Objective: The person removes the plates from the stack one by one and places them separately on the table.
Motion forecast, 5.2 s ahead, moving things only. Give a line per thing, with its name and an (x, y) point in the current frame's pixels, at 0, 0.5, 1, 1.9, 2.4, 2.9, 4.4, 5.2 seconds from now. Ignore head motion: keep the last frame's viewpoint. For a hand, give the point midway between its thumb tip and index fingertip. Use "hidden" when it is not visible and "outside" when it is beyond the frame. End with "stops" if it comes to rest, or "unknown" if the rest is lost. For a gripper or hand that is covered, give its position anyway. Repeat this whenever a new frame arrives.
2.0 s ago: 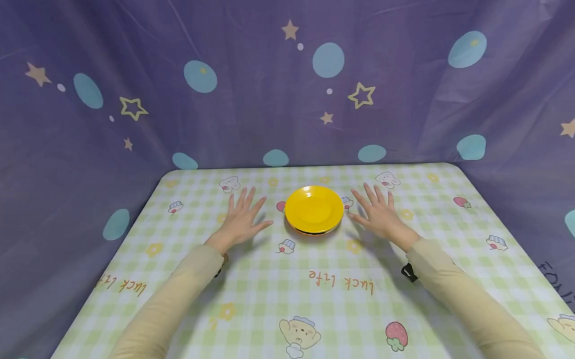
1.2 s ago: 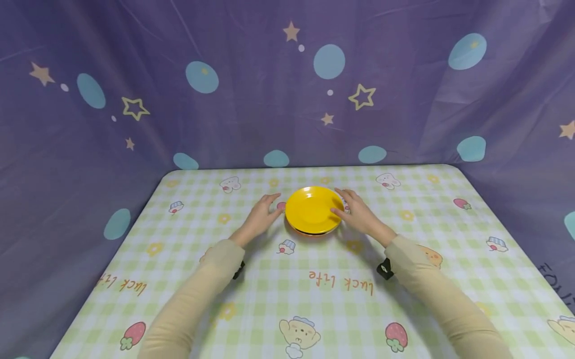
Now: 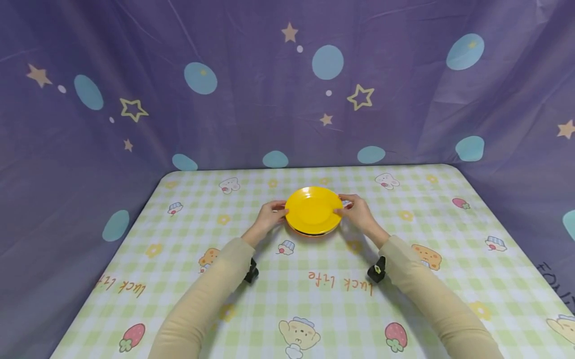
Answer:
yellow plate: (314, 209) (315, 209) (319, 208) (339, 201) (355, 200) (367, 201) (376, 214) (377, 215)
right hand: (331, 202) (333, 202) (337, 200) (357, 195) (375, 196) (385, 197) (394, 208) (394, 210)

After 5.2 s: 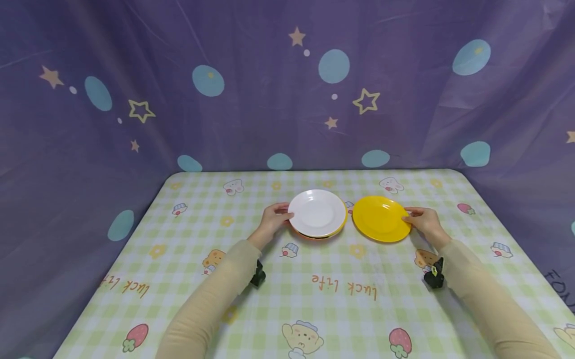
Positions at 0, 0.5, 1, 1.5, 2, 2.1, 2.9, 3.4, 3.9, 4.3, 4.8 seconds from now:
right hand: (399, 213) (393, 205) (372, 203) (353, 205) (341, 205) (340, 205) (331, 206) (334, 208) (335, 207) (337, 206) (340, 204)

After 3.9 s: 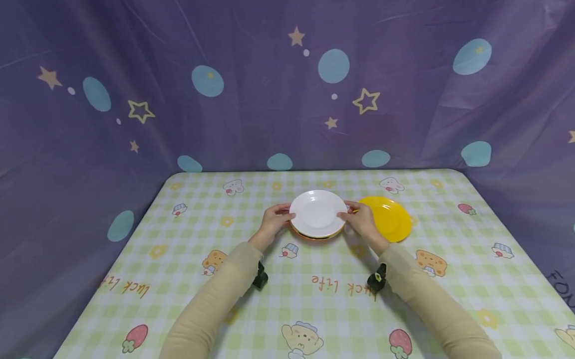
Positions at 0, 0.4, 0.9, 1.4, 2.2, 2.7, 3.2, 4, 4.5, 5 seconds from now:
white plate: (318, 213) (320, 213) (323, 212) (328, 211) (338, 206) (353, 204) (372, 204) (405, 205) (425, 210) (434, 214)
right hand: (335, 207) (337, 207) (340, 205) (345, 203) (356, 198) (372, 198) (391, 197) (424, 201) (444, 209) (453, 214)

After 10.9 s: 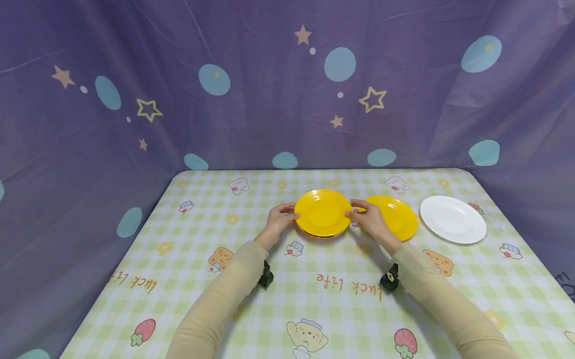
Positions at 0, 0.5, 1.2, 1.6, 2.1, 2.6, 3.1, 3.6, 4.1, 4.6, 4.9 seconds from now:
yellow plate: (323, 212) (324, 212) (324, 212) (324, 212) (327, 212) (330, 213) (336, 217) (344, 222) (352, 231) (366, 243) (378, 253)
right hand: (342, 206) (341, 208) (342, 208) (342, 208) (345, 207) (350, 207) (356, 208) (362, 210) (368, 215) (379, 222) (385, 229)

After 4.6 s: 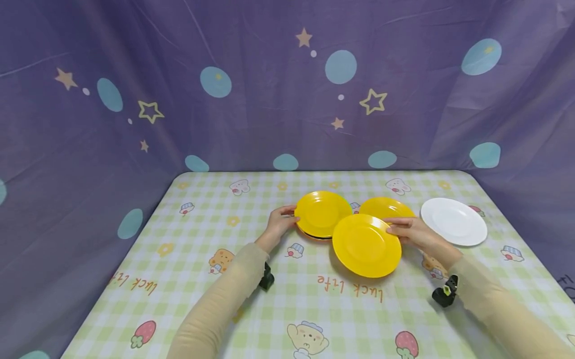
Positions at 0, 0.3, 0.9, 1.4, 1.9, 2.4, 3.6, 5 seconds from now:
yellow plate: (367, 245) (378, 255) (396, 269) (403, 276) (408, 281) stops
right hand: (379, 224) (386, 231) (399, 241) (403, 245) (407, 249) (409, 251) (402, 242) (359, 216)

